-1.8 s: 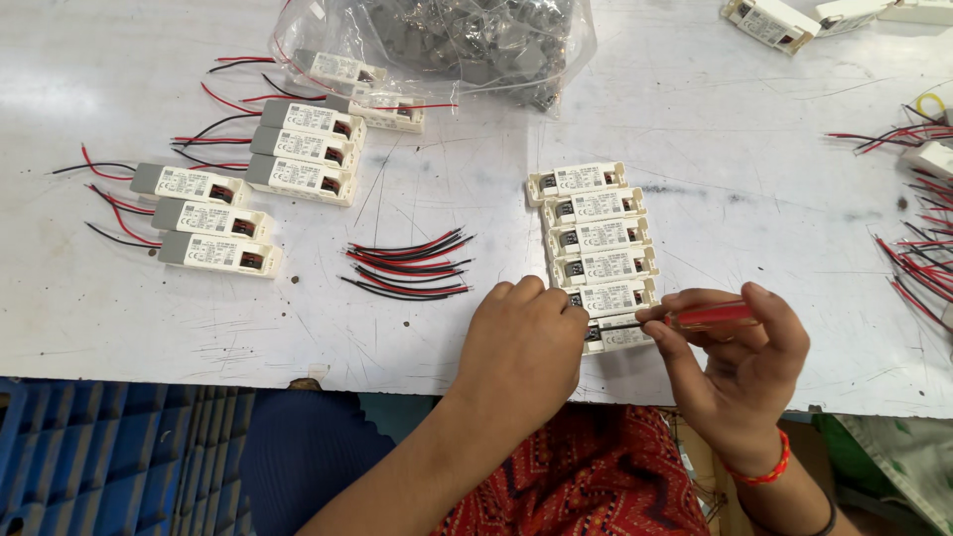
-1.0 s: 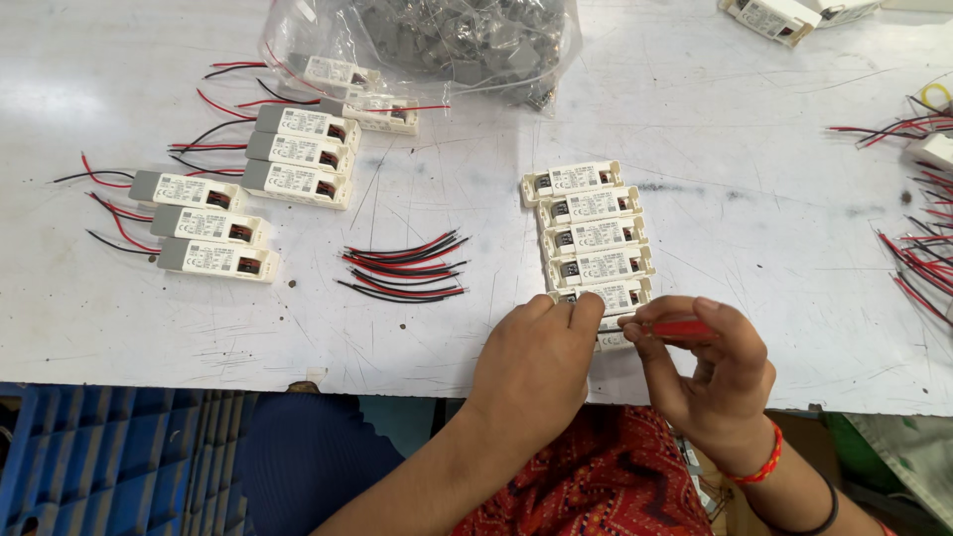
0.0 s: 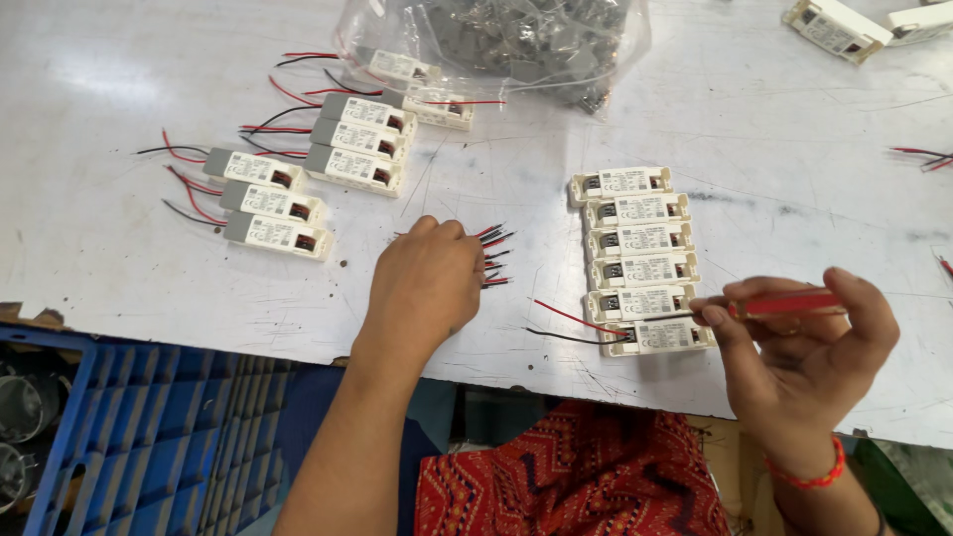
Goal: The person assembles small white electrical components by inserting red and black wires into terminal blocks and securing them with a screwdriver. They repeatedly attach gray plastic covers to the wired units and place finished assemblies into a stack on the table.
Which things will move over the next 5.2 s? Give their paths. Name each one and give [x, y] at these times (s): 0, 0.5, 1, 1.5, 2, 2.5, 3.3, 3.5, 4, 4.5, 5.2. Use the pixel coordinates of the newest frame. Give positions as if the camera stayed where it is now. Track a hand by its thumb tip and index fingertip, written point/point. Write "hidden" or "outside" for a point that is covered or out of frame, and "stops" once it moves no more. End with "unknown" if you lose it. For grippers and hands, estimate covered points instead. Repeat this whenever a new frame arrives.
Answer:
red-handled screwdriver: [748, 307] [753, 295] [717, 282] [703, 291] [693, 292] [728, 283] [713, 281] [710, 287] [700, 288] [710, 278] [732, 282]
short red wire: hidden hidden hidden hidden hidden hidden [621, 291] [624, 292] [533, 277] [613, 287] [613, 287]
left hand: [474, 277]/[472, 271] [482, 260]/[483, 266] [601, 302]/[595, 298] [601, 314]/[597, 310] [603, 314]/[608, 309] [481, 291]/[481, 281] [600, 303]/[604, 292] [600, 306]/[600, 305] [598, 317]/[604, 307] [569, 270]/[575, 277] [467, 290]/[466, 289]
right hand: [722, 312]/[826, 273] [725, 300]/[838, 263] [689, 293]/[779, 243] [671, 297]/[748, 256] [665, 294]/[736, 251] [701, 294]/[799, 251] [683, 293]/[772, 246] [678, 293]/[761, 250] [673, 294]/[745, 254] [679, 289]/[763, 243] [706, 288]/[805, 253]

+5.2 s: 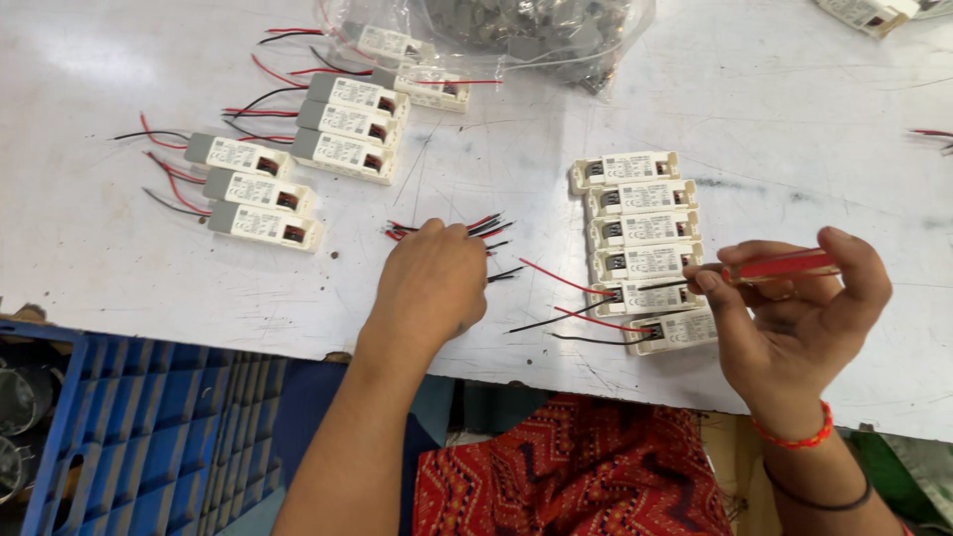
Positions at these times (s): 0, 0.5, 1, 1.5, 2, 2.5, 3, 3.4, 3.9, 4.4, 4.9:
red-handled screwdriver: [742, 271] [714, 244] [710, 246] [708, 244] [706, 244] [709, 246] [714, 237] [733, 244] [710, 238] [712, 228] [711, 202]
left hand: [466, 280]/[464, 279] [597, 244]/[587, 243] [602, 260]/[588, 268] [598, 261]/[588, 267] [609, 258]/[593, 264] [613, 266]/[599, 273] [558, 228]/[554, 233] [480, 284]/[473, 285] [601, 253]/[597, 252] [589, 243]/[582, 241] [602, 225]/[590, 228]
right hand: [714, 277]/[821, 240] [688, 252]/[780, 208] [680, 248]/[752, 204] [678, 248]/[755, 200] [676, 248]/[754, 203] [676, 249]/[754, 207] [685, 247]/[772, 187] [705, 250]/[805, 210] [681, 245]/[768, 204] [683, 237]/[773, 188] [680, 207]/[774, 164]

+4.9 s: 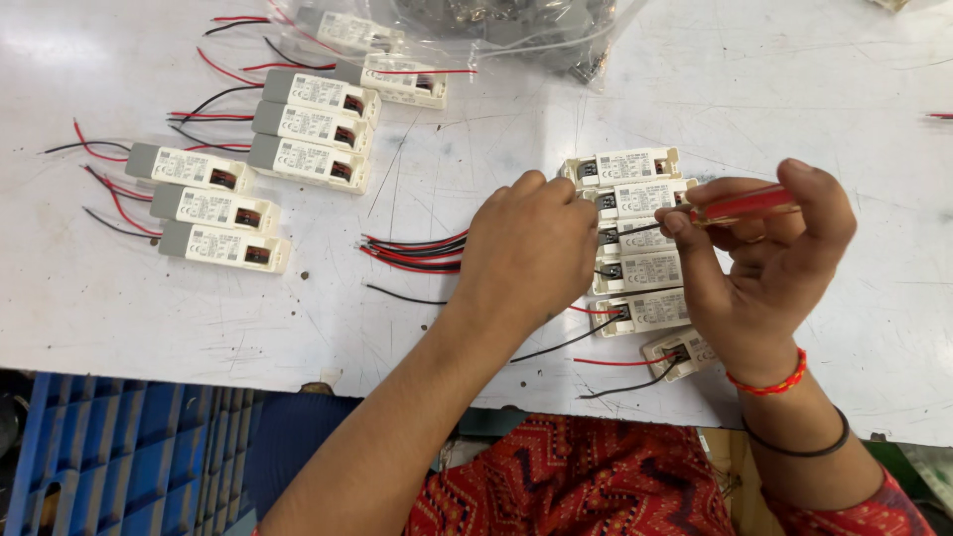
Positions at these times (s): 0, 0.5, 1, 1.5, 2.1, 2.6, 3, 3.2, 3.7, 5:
red-handled screwdriver: [709, 213] [692, 215] [690, 206] [721, 181] [699, 186] [711, 165] [694, 170] [677, 174] [721, 171] [685, 108]
short black wire: [600, 240] [600, 231] [554, 265] stops
short black wire: hidden hidden hidden hidden [448, 221] [591, 201] [599, 202] [597, 204] [559, 212] [559, 212]
left hand: [588, 235]/[575, 237] [585, 237]/[572, 245] [561, 227]/[548, 242] [433, 279]/[432, 273] [557, 227]/[569, 218] [574, 203]/[575, 197] [580, 203]/[582, 197] [581, 202]/[582, 195] [469, 192]/[469, 188] [558, 162]/[562, 157]
right hand: [674, 215]/[783, 175] [661, 220]/[741, 173] [663, 211]/[748, 160] [686, 189]/[793, 150] [663, 200]/[765, 142] [676, 173]/[785, 126] [663, 174]/[753, 117] [656, 177]/[728, 124] [682, 182]/[792, 134] [656, 117]/[751, 49]

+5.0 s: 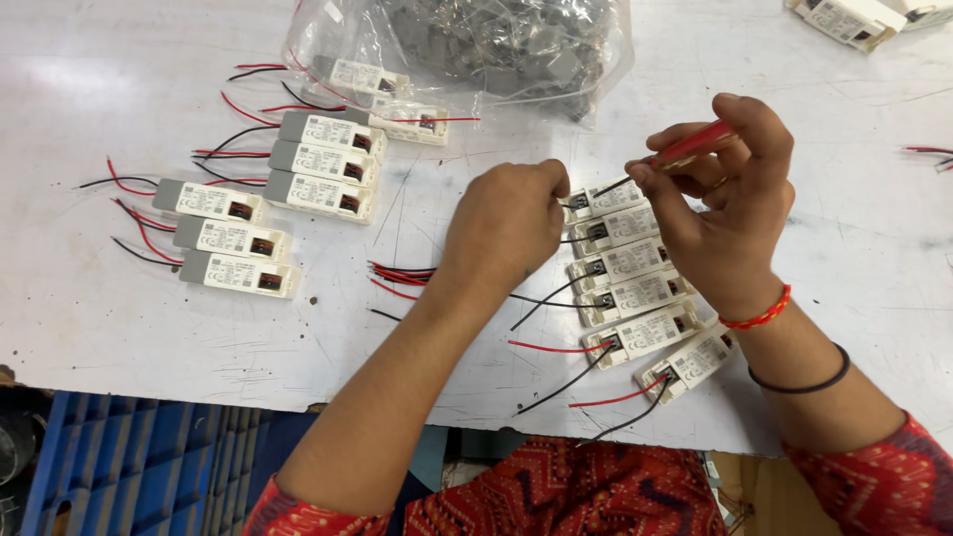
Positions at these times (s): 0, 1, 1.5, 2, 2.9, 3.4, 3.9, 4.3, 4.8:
red-handled screwdriver: [667, 156] [623, 157] [744, 288] [793, 380] [718, 301] [691, 295] [683, 298] [721, 292] [722, 286]
short black wire: [564, 204] [539, 215] [527, 221] stops
short red wire: hidden hidden [451, 306] [498, 308] [602, 313] [581, 319] [562, 324] [547, 329] [547, 329]
left hand: [552, 201]/[556, 195] [547, 208]/[555, 200] [426, 310]/[427, 305] [529, 316]/[536, 303] [586, 318]/[596, 309] [588, 332]/[588, 312] [590, 326]/[606, 301] [436, 322]/[429, 306] [444, 301]/[440, 298]
right hand: [642, 162]/[723, 108] [610, 164]/[656, 105] [716, 281]/[822, 253] [760, 378]/[899, 350] [688, 304]/[799, 274] [664, 294]/[745, 257] [656, 295]/[722, 258] [690, 299]/[798, 264] [690, 289]/[797, 258]

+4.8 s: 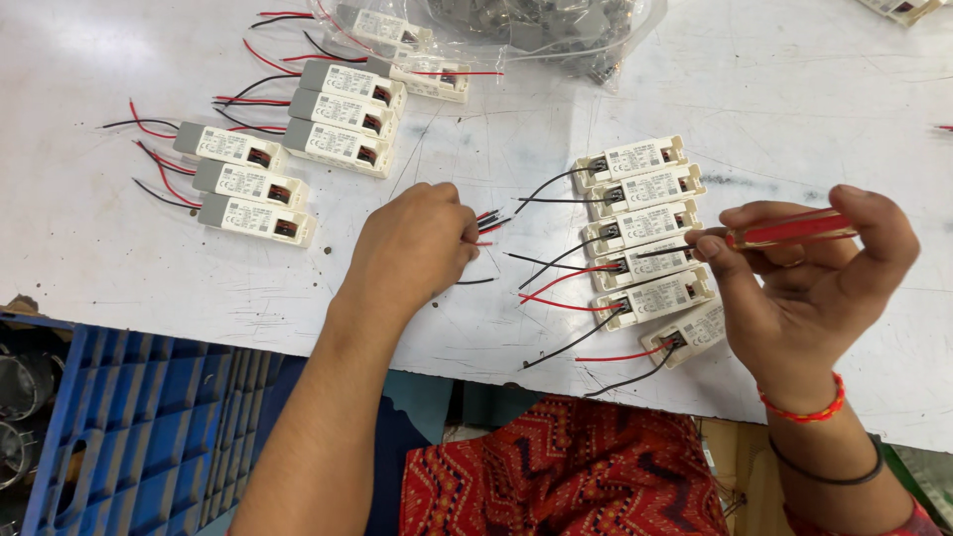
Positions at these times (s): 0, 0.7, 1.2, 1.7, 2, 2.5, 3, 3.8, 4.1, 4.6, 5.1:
red-handled screwdriver: [748, 237] [729, 212] [723, 203] [704, 209] [708, 209] [727, 204] [731, 196] [708, 140] [705, 142] [701, 143] [740, 148]
white LED driver module: [642, 228] [642, 228] [642, 228] [659, 232] [659, 232] [658, 215] stops
white LED driver module: [645, 191] [645, 191] [645, 191] [645, 191] [645, 191] [645, 191] [645, 191] [645, 191] [656, 176] [666, 182] [627, 193]
short red wire: [482, 244] hidden hidden hidden hidden [626, 229] stops
short red wire: hidden hidden hidden hidden hidden [485, 227] [496, 216] hidden hidden hidden [556, 210]
short red wire: hidden hidden hidden hidden hidden hidden hidden [447, 218] [447, 218] [447, 218] [468, 224]
left hand: [465, 252]/[461, 249] [595, 234]/[600, 228] [595, 245]/[596, 244] [607, 236]/[621, 221] [609, 239]/[613, 229] [469, 246]/[467, 229] [470, 222]/[474, 219] [595, 180]/[603, 167] [603, 184]/[617, 162] [617, 206]/[619, 207] [449, 216]/[447, 212]
right hand: [714, 243]/[828, 204] [696, 220]/[801, 174] [686, 211]/[785, 160] [673, 213]/[747, 163] [675, 212]/[748, 164] [694, 209]/[795, 169] [699, 205]/[806, 156] [671, 151]/[761, 92] [675, 152]/[748, 93] [676, 156]/[743, 102] [714, 153]/[813, 108]

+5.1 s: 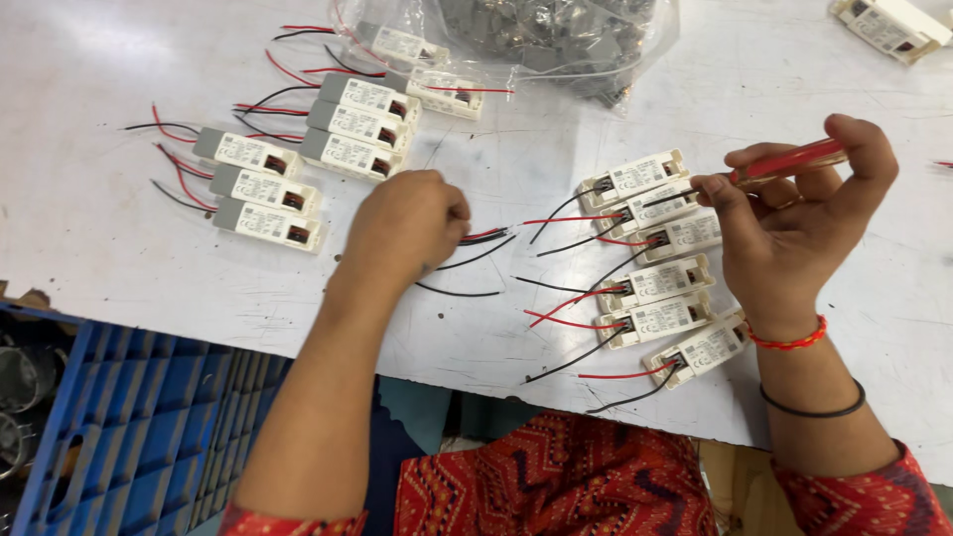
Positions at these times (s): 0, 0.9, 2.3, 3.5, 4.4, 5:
red-handled screwdriver: [748, 174] [714, 152] [676, 170] [664, 173] [905, 197] [897, 239]
white LED driver module: [697, 353] [697, 353] [697, 353] [697, 353] [697, 353] [669, 355]
white LED driver module: [655, 320] [655, 320] [655, 320] [655, 320] [655, 320] [636, 313]
white LED driver module: [633, 179] [633, 179] [633, 179] [618, 206] [613, 236] [613, 236]
short red wire: [479, 235] [499, 241] hidden [501, 210] [514, 219] [514, 219]
left hand: [461, 226]/[460, 222] [470, 240]/[477, 242] [576, 217]/[576, 207] [583, 223]/[594, 208] [558, 278]/[558, 264] [604, 399]/[612, 388]
right hand: [722, 178]/[819, 140] [690, 159]/[773, 112] [646, 185]/[730, 130] [630, 185]/[693, 135] [884, 179]/outside outside/[889, 475]

